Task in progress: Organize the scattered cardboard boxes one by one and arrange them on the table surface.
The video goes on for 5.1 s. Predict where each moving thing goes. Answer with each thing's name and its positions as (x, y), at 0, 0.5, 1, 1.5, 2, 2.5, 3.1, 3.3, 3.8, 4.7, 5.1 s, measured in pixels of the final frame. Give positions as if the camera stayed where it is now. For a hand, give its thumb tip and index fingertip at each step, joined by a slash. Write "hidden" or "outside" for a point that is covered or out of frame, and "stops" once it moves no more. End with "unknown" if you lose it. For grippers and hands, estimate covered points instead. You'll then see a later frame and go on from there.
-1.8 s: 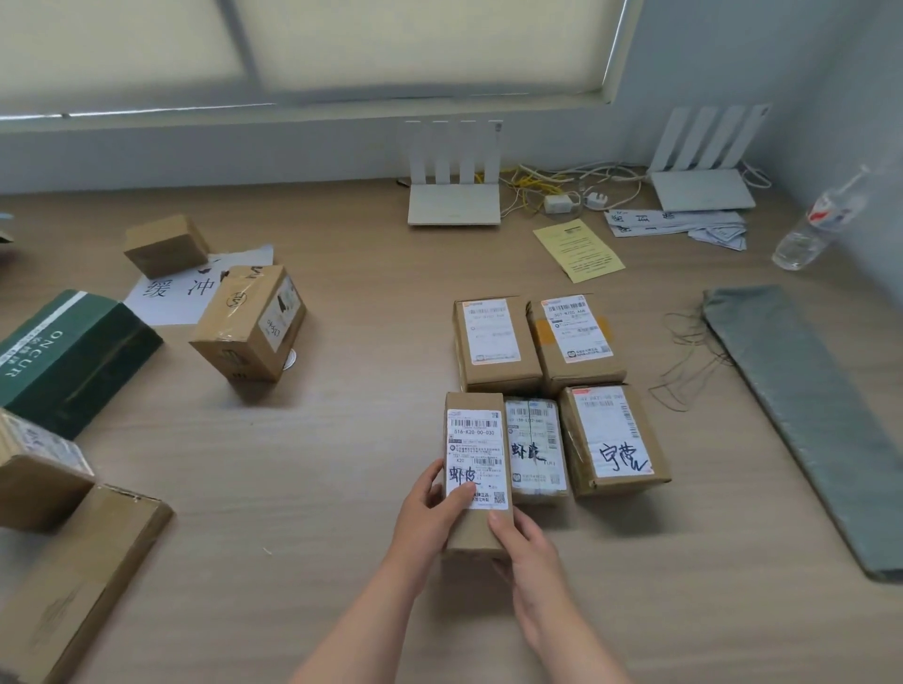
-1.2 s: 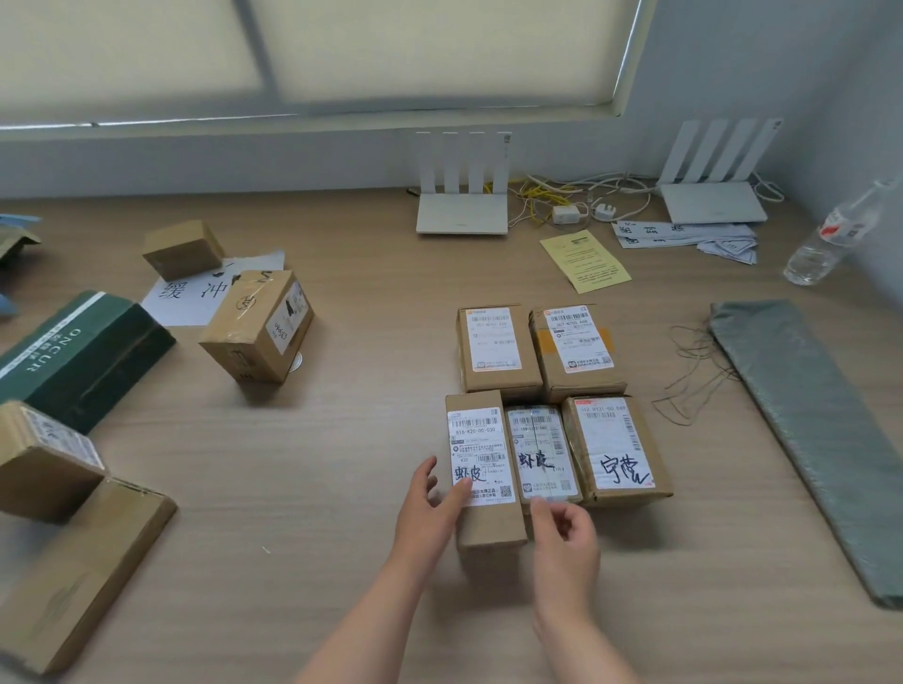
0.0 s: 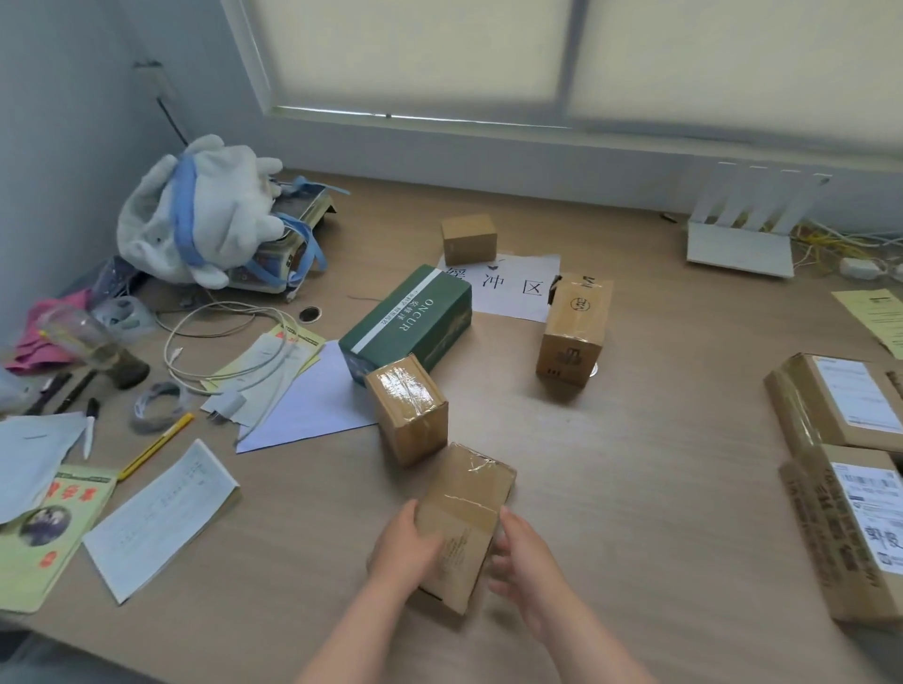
flat cardboard box with blue-marked label: (459, 525) (537, 509) (650, 468) (655, 455) (708, 458) (787, 509) outside outside outside outside outside
left hand: (443, 537)/(431, 510) (519, 537)/(501, 507) (662, 462)/(656, 443) (628, 476)/(615, 431) (686, 470)/(629, 421) (760, 552)/(718, 513) outside outside outside outside (870, 537)/(852, 502)
right hand: (498, 511)/(483, 519) (564, 519)/(572, 506) (661, 499)/(657, 459) (688, 502)/(692, 470) (766, 509)/(763, 488) (816, 543)/(799, 523) outside outside outside outside outside

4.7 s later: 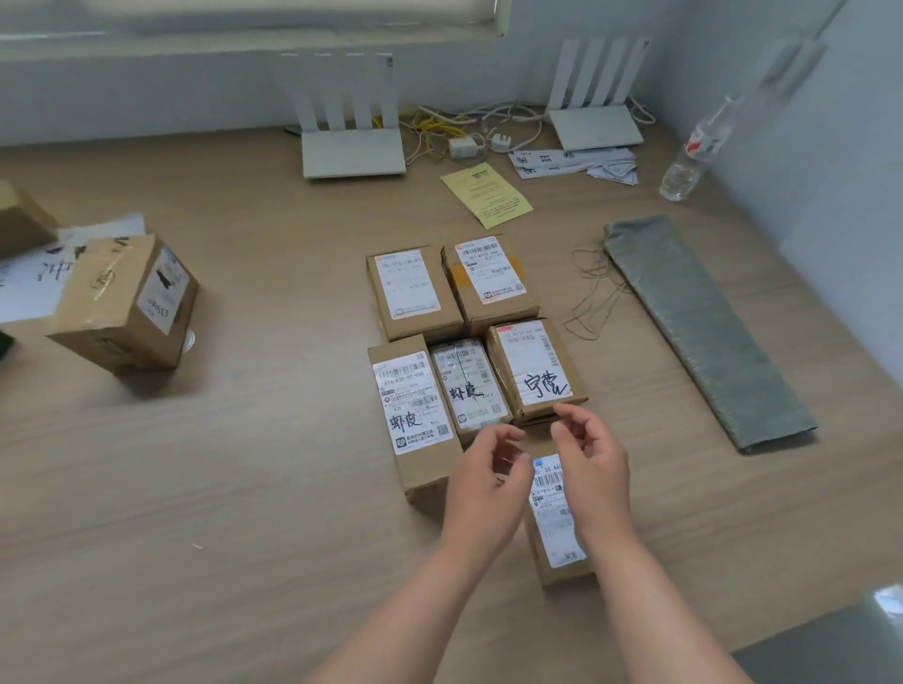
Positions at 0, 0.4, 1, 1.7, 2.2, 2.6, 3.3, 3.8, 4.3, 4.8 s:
short tape-wrapped cardboard box: outside outside outside outside outside outside (294, 539) (461, 571) (492, 525) (512, 526)
left hand: (522, 461)/(526, 442) (290, 459)/(286, 427) outside outside outside outside (216, 582)/(220, 546) (436, 620)/(423, 563) (476, 560)/(458, 527) (317, 503)/(294, 458)
right hand: (555, 428)/(552, 408) (366, 427)/(360, 398) outside outside outside outside (263, 583)/(266, 563) (475, 611)/(477, 595) (512, 558)/(530, 540) (377, 469)/(387, 437)

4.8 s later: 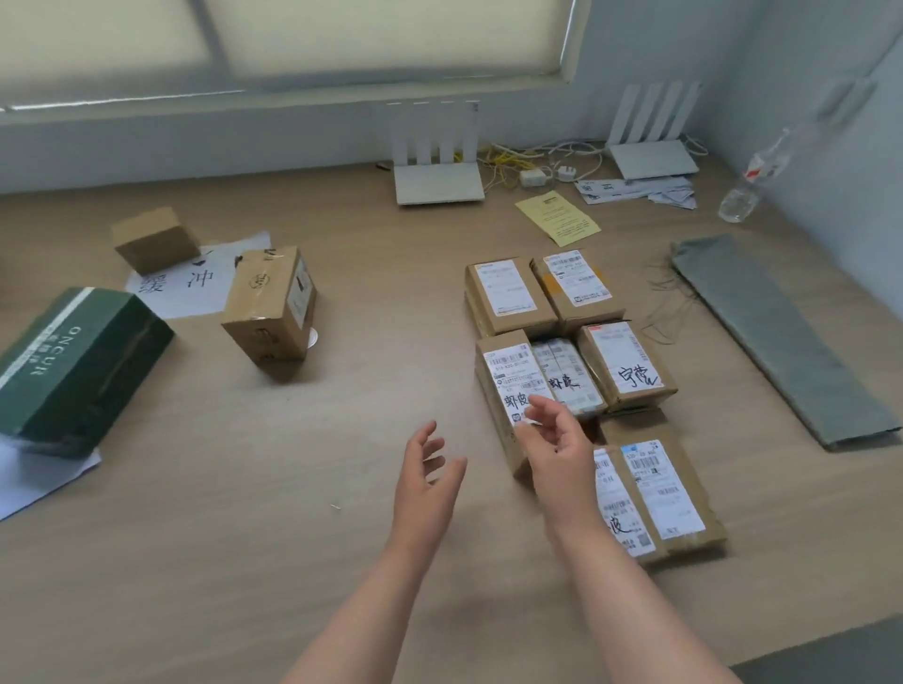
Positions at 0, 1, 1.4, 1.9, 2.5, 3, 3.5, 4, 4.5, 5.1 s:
cardboard box with round ME logo: (269, 303) (268, 304) (259, 342) (284, 417) (310, 430) (362, 433) (414, 403) (417, 332) (448, 318) (456, 319)
left hand: (459, 457)/(435, 421) (204, 313)/(198, 306) (185, 341)/(198, 348) (192, 460)/(190, 426) (239, 450)/(247, 446) (306, 445)/(314, 446) (379, 408)/(371, 415) (387, 328)/(379, 337) (421, 303)/(423, 315) (320, 368)/(315, 350)
right hand: (519, 423)/(525, 398) (252, 308)/(290, 296) (273, 330)/(257, 336) (223, 440)/(297, 411) (287, 469)/(305, 416) (369, 466)/(375, 453) (414, 437)/(422, 437) (422, 347)/(426, 356) (423, 341)/(436, 350) (344, 376)/(348, 374)

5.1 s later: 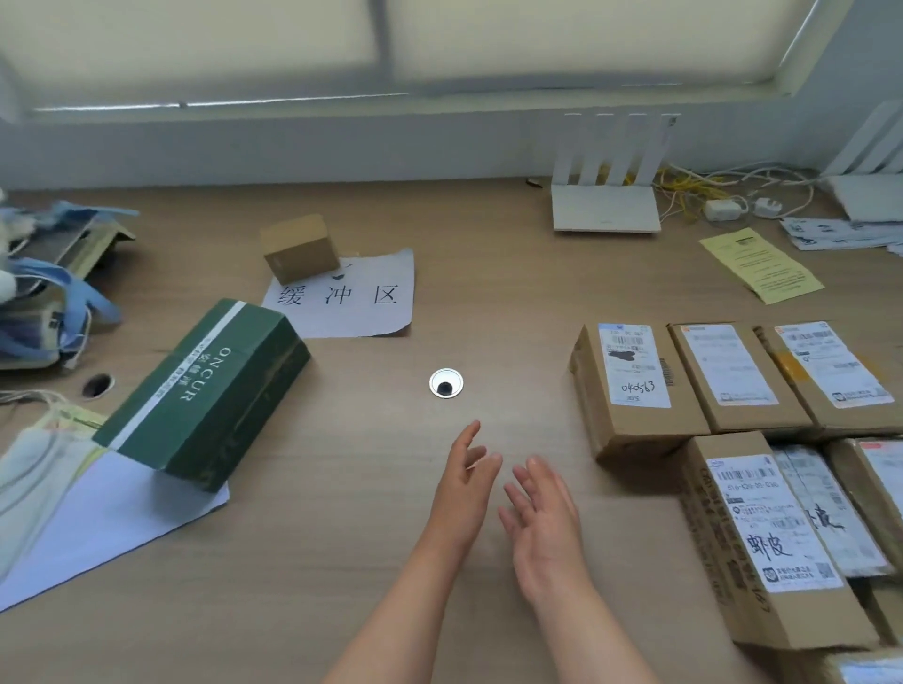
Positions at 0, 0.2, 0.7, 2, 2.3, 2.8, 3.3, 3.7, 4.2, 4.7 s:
green ONCUR box: (203, 392) (203, 392) (232, 389) (380, 414) (378, 423) (395, 441) (404, 460) (398, 486) (412, 475) (518, 487)
left hand: (502, 453)/(488, 420) (387, 438)/(374, 401) (96, 410)/(107, 372) (254, 474)/(235, 426) (288, 491)/(275, 420) (290, 496)/(312, 466) (309, 525)/(324, 429) (280, 462)/(195, 426) (243, 488)/(275, 464) outside/(442, 557)
right hand: (524, 464)/(522, 455) (426, 436)/(430, 426) (168, 422)/(194, 405) (375, 489)/(389, 454) (414, 481)/(382, 452) (422, 518)/(399, 485) (380, 583)/(399, 462) (465, 575)/(459, 540) (527, 560)/(541, 483) (624, 487)/(667, 430)

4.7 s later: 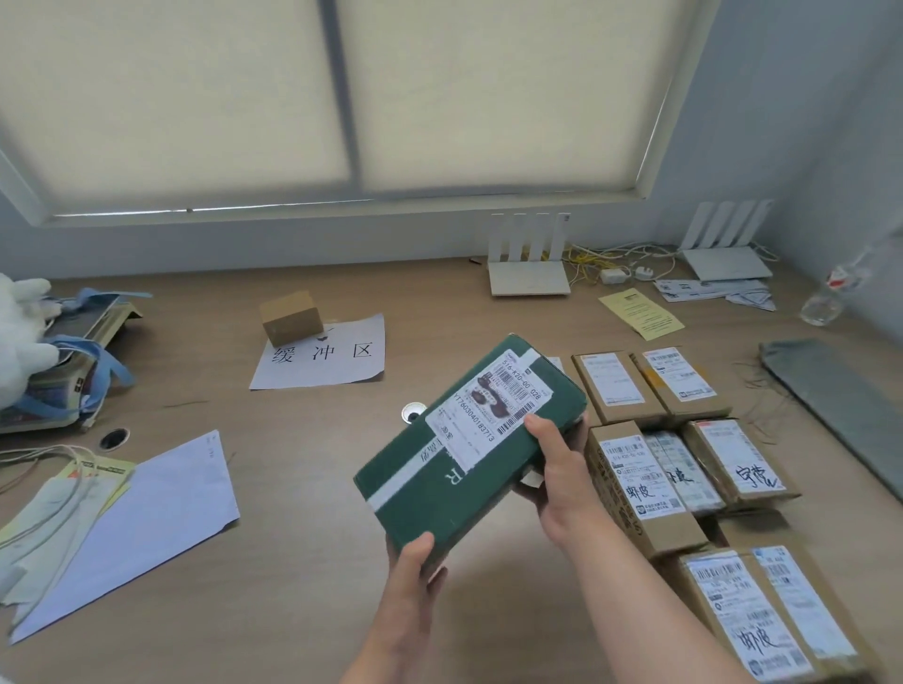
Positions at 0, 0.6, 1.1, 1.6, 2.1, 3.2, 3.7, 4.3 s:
green ONCUR box: (470, 448) (557, 482) (599, 533) (601, 511) (593, 499) stops
small plain cardboard box: (291, 317) (291, 317) (291, 317) (291, 317) (291, 317) (291, 317) (290, 318) (311, 360)
left hand: (441, 541)/(425, 501) (546, 569)/(525, 506) (595, 611)/(570, 555) (612, 570)/(573, 527) (502, 482)/(472, 450) (261, 342)/(247, 332) (267, 324)/(272, 322) (263, 349)/(274, 351)
right hand: (520, 420)/(555, 405) (574, 514)/(568, 483) (621, 568)/(619, 533) (635, 552)/(642, 526) (547, 472)/(551, 449) (307, 333)/(318, 320) (295, 318)/(306, 308) (332, 328)/(329, 344)

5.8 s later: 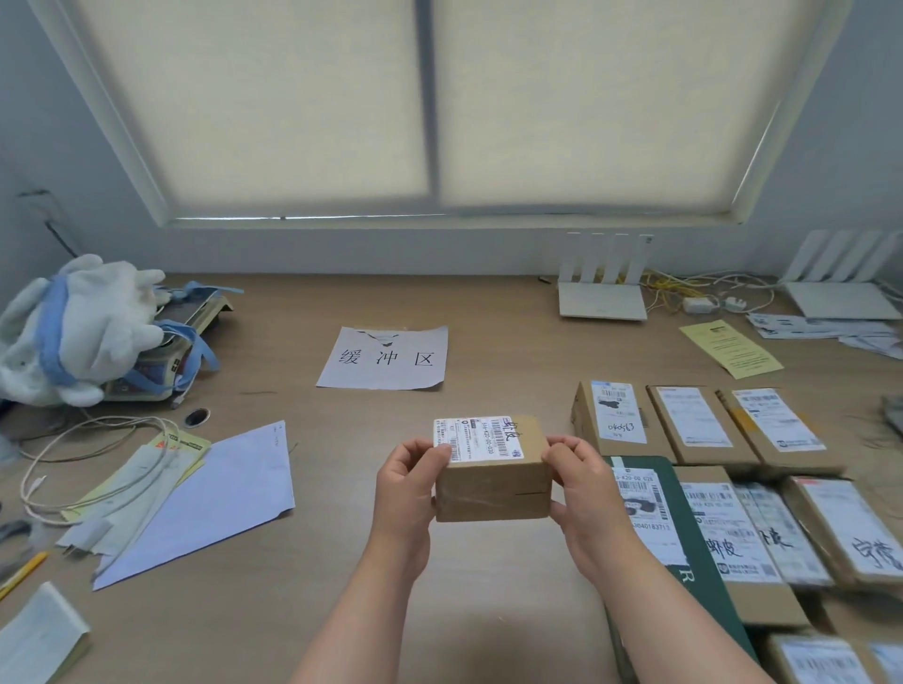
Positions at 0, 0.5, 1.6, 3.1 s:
small plain cardboard box: (491, 467) (465, 464) (554, 503) outside
left hand: (449, 451)/(442, 453) (416, 455)/(424, 424) (566, 542)/(545, 492) outside
right hand: (542, 455)/(532, 446) (497, 460)/(504, 441) (571, 534)/(577, 501) outside

